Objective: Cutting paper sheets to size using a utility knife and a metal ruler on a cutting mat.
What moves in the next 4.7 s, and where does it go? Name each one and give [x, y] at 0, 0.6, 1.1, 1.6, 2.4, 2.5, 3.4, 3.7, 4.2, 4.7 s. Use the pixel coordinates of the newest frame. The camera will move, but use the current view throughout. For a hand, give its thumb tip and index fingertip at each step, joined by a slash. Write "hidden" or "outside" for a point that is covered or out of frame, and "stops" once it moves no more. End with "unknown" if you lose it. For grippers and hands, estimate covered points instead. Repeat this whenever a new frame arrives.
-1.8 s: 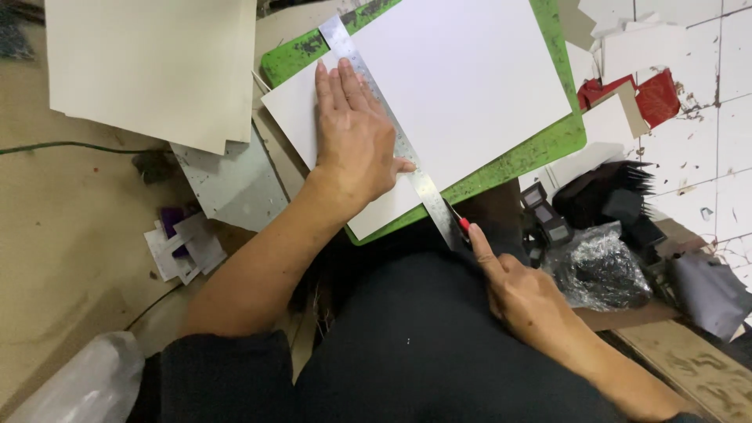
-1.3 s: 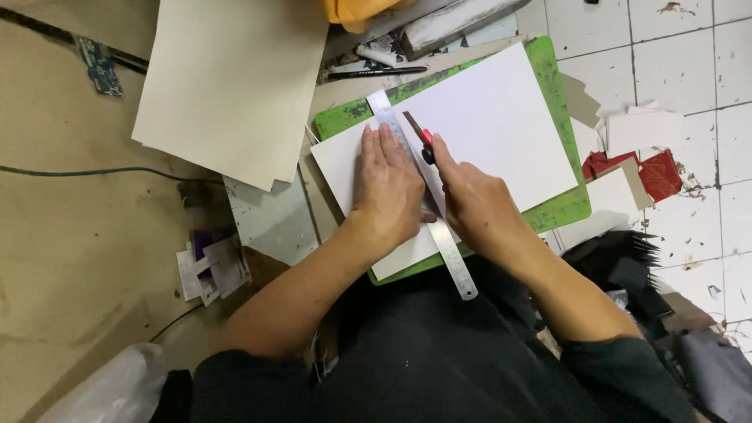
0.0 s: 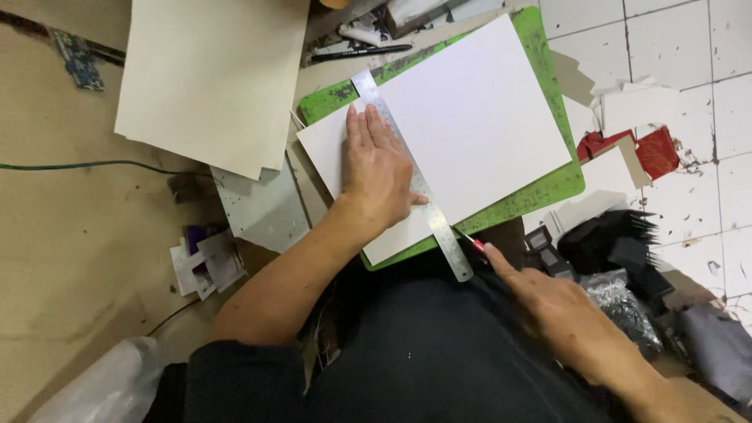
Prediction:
red utility knife: [481, 247] [426, 138] [397, 112] [469, 252] [399, 108] [397, 112] [480, 213] [404, 112] [410, 142] [470, 257]
right hand: [528, 315]/[488, 249] [444, 176]/[430, 125] [417, 167]/[400, 105] [496, 305]/[476, 252] [421, 150]/[403, 102] [420, 158]/[401, 105] [514, 272]/[491, 208] [428, 151]/[408, 108] [423, 191]/[414, 137] [502, 315]/[478, 256]

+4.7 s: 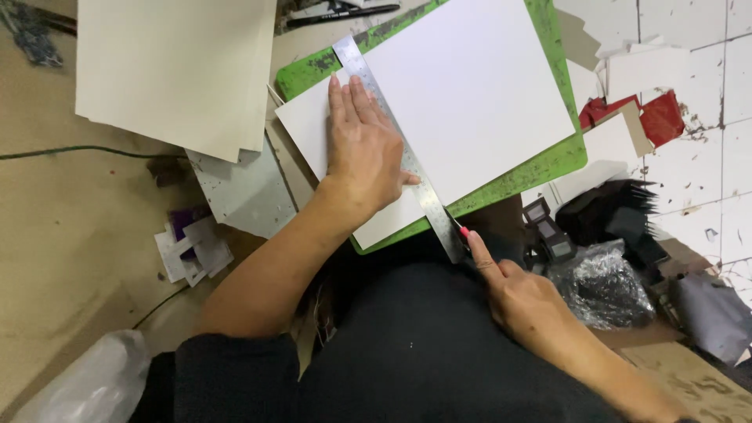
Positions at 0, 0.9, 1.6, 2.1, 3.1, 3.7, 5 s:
red utility knife: [466, 237] [420, 155] [411, 111] [403, 125] [382, 75] [460, 238] [412, 123]
right hand: [500, 295]/[475, 236] [446, 206]/[425, 154] [442, 156]/[419, 102] [418, 175]/[406, 117] [412, 121]/[387, 70] [491, 291]/[467, 237] [438, 174]/[414, 111]

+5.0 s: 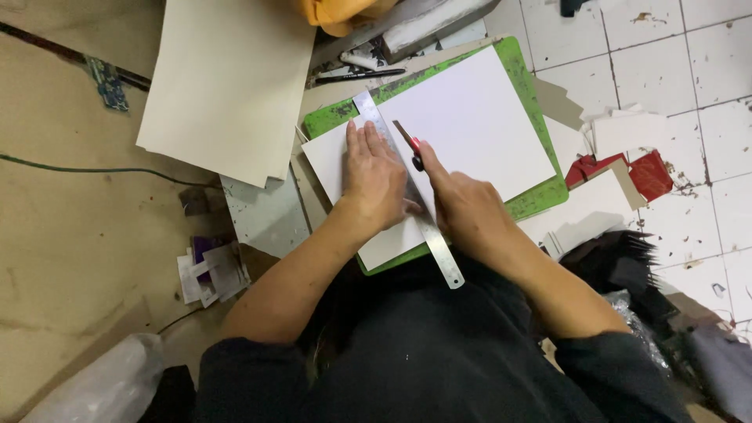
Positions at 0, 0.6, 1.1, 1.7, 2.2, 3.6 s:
red utility knife: [417, 150] [424, 189] [476, 247] [511, 179] [495, 161] [495, 161]
metal ruler: [409, 189] [409, 188] [417, 166] [469, 156] [469, 149] [469, 149]
narrow stack of white paper: [358, 194] [358, 194] [377, 192] [366, 201] [363, 205] [399, 188]
left hand: [419, 212]/[382, 136] [418, 213]/[382, 138] [366, 168]/[316, 131] [319, 162]/[309, 164] [301, 181]/[298, 181] [436, 197]/[339, 147]
right hand: [439, 194]/[419, 141] [441, 235]/[429, 184] [457, 260]/[471, 226] [503, 195]/[523, 167] [418, 236]/[409, 210] [439, 219]/[414, 199]

